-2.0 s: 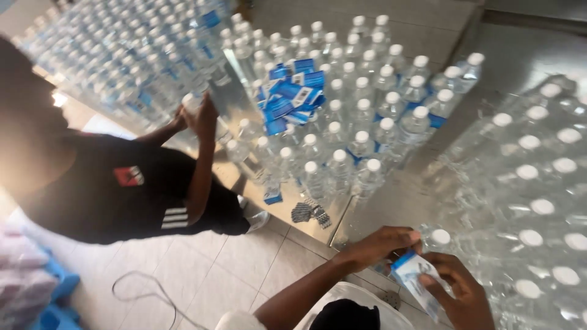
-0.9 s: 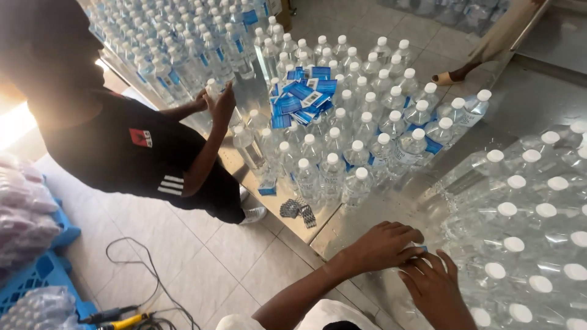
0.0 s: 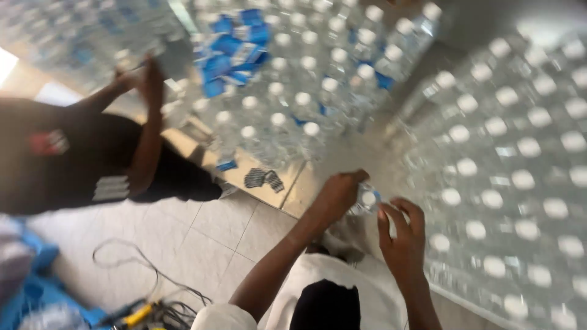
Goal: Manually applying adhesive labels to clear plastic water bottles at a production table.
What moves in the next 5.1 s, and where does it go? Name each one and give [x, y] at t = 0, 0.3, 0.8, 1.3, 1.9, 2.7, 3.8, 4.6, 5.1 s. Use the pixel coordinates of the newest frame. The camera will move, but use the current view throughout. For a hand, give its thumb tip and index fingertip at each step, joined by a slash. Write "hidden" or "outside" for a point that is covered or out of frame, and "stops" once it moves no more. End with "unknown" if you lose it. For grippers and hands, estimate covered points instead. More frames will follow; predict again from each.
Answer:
clear water bottle with white cap: [365, 201] [367, 196] [367, 187] [372, 190] [377, 188] [376, 185] [376, 192] [351, 133] [353, 117]
blue and white label: [369, 199] [370, 183] [368, 171] [377, 175] [385, 174] [380, 174] [376, 191] [348, 137] [350, 122]
clear water bottle with white cap: [424, 103] [424, 103] [424, 103] [424, 103] [424, 103] [424, 103] [424, 103] [424, 103] [401, 109]
left hand: [349, 189]/[368, 177] [354, 185]/[368, 178] [356, 197]/[373, 173] [359, 188]/[373, 173] [358, 185]/[367, 174] [356, 191]/[368, 176] [345, 191]/[353, 187] [298, 171]/[302, 166] [223, 72]/[216, 52]
right hand: [382, 214]/[382, 204] [379, 205]/[383, 199] [374, 202]/[377, 199] [385, 202]/[392, 189] [375, 209]/[389, 190] [366, 211]/[389, 191] [365, 218]/[398, 200] [346, 150]/[374, 131] [410, 105]/[417, 84]

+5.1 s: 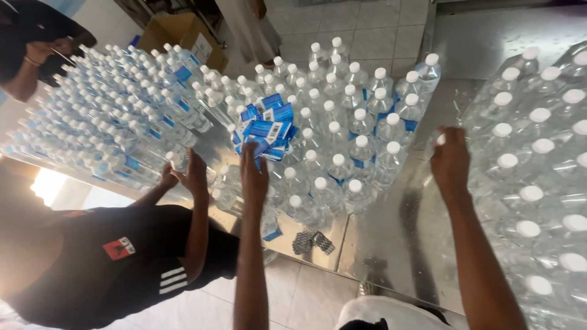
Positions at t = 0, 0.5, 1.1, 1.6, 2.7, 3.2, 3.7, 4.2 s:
clear water bottle with white cap: [434, 149] [413, 217] [420, 222] [435, 219] stops
blue and white label: hidden [268, 125] [314, 158] [389, 245] [428, 231] [434, 240] [431, 245] [441, 219]
left hand: [264, 157]/[256, 142] [282, 135]/[276, 119] [306, 172]/[295, 170] [391, 213]/[403, 231] [421, 246]/[421, 232] [423, 242]/[427, 235] [413, 237]/[417, 220] [418, 207]/[420, 207]
right hand: [441, 145]/[442, 125] [430, 221]/[417, 201] [424, 228]/[430, 199] [379, 272]/[387, 273] [435, 243]/[443, 238] [434, 248]/[436, 250] [444, 262]/[444, 264] [447, 232]/[437, 230]

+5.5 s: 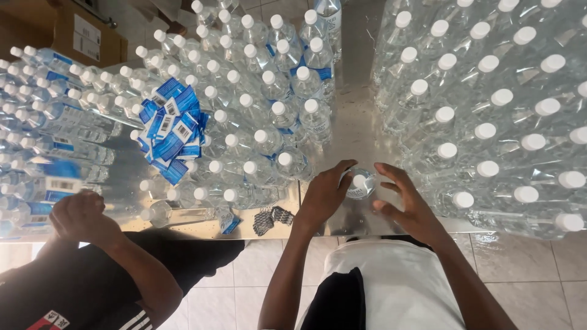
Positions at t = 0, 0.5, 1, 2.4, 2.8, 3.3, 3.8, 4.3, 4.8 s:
left hand: [350, 175]/[356, 162] [346, 186]/[345, 159] [346, 189]/[347, 165] [339, 179]/[345, 165] [340, 184]/[343, 167] [341, 183]/[343, 167] [340, 185]/[342, 166] [340, 181]/[342, 168] [344, 186]/[343, 164]
right hand: [371, 205]/[376, 163] [372, 186]/[361, 168] [369, 190]/[365, 169] [372, 186]/[374, 163] [373, 191]/[373, 167] [373, 188]/[371, 164] [367, 188]/[369, 163] [366, 190]/[371, 163] [368, 194]/[375, 166]

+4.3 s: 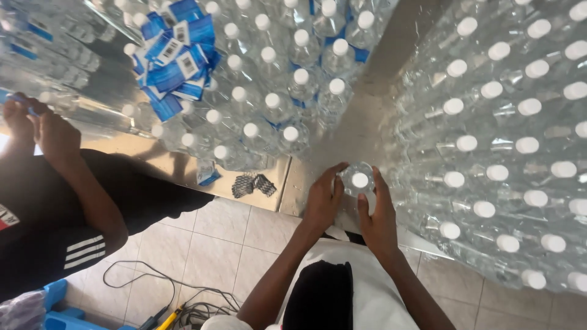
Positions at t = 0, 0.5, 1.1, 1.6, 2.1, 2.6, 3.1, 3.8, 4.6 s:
left hand: [338, 176]/[344, 163] [342, 183]/[347, 161] [361, 196]/[350, 163] [370, 201]/[355, 160] [377, 198]/[359, 159] [377, 198]/[359, 155] [369, 198]/[347, 155] [333, 170]/[339, 165] [334, 171]/[334, 167]
right hand: [362, 194]/[376, 169] [362, 198]/[377, 173] [358, 197]/[374, 174] [374, 194]/[374, 176] [376, 186]/[368, 185] [370, 184]/[365, 189] [370, 184]/[364, 187] [359, 200]/[372, 177] [340, 194]/[345, 186]

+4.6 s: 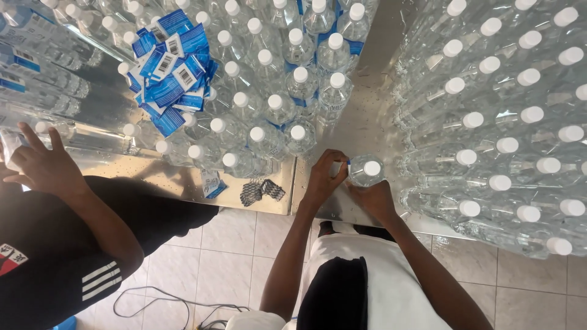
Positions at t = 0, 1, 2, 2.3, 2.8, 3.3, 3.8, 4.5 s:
clear water bottle with white cap: [366, 171] [365, 172] [367, 170] [367, 171] [364, 171] [363, 172] [366, 172] [322, 128]
blue and white label: [359, 171] [360, 173] [365, 172] [362, 172] [360, 171] [360, 173] [363, 173] [320, 134]
left hand: [346, 162]/[345, 159] [345, 158]/[349, 159] [347, 159]/[351, 159] [346, 159]/[350, 159] [349, 159]/[353, 153] [350, 159]/[350, 157] [353, 160]/[356, 154] [229, 121]/[230, 116]
right hand: [352, 186]/[357, 177] [351, 182]/[363, 170] [388, 179]/[390, 174] [356, 192]/[396, 150] [348, 185]/[377, 153] [351, 183]/[376, 155] [353, 182]/[379, 157] [337, 152]/[352, 124]

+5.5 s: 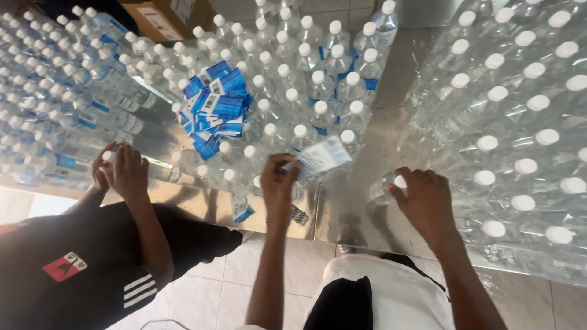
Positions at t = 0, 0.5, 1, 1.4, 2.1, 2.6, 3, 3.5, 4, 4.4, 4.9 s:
blue and white label: [318, 158] [380, 201] [413, 227] [411, 227] [403, 232] [408, 228] [409, 227] [403, 229] [404, 235] [420, 243] [421, 188]
left hand: [300, 163]/[294, 158] [381, 193]/[384, 192] [402, 202]/[392, 230] [402, 198]/[408, 217] [394, 214]/[397, 213] [411, 216]/[411, 210] [406, 226]/[405, 213] [400, 219]/[397, 208] [387, 212]/[387, 226] [403, 218]/[405, 232] [417, 195]/[403, 198]
right hand: [389, 186]/[397, 175] [396, 190]/[403, 204] [411, 210]/[420, 223] [404, 230]/[417, 217] [395, 231]/[403, 211] [407, 228]/[415, 215] [411, 229]/[419, 225] [411, 228]/[410, 223] [419, 235]/[421, 232] [436, 233]/[439, 233] [433, 211]/[431, 210]

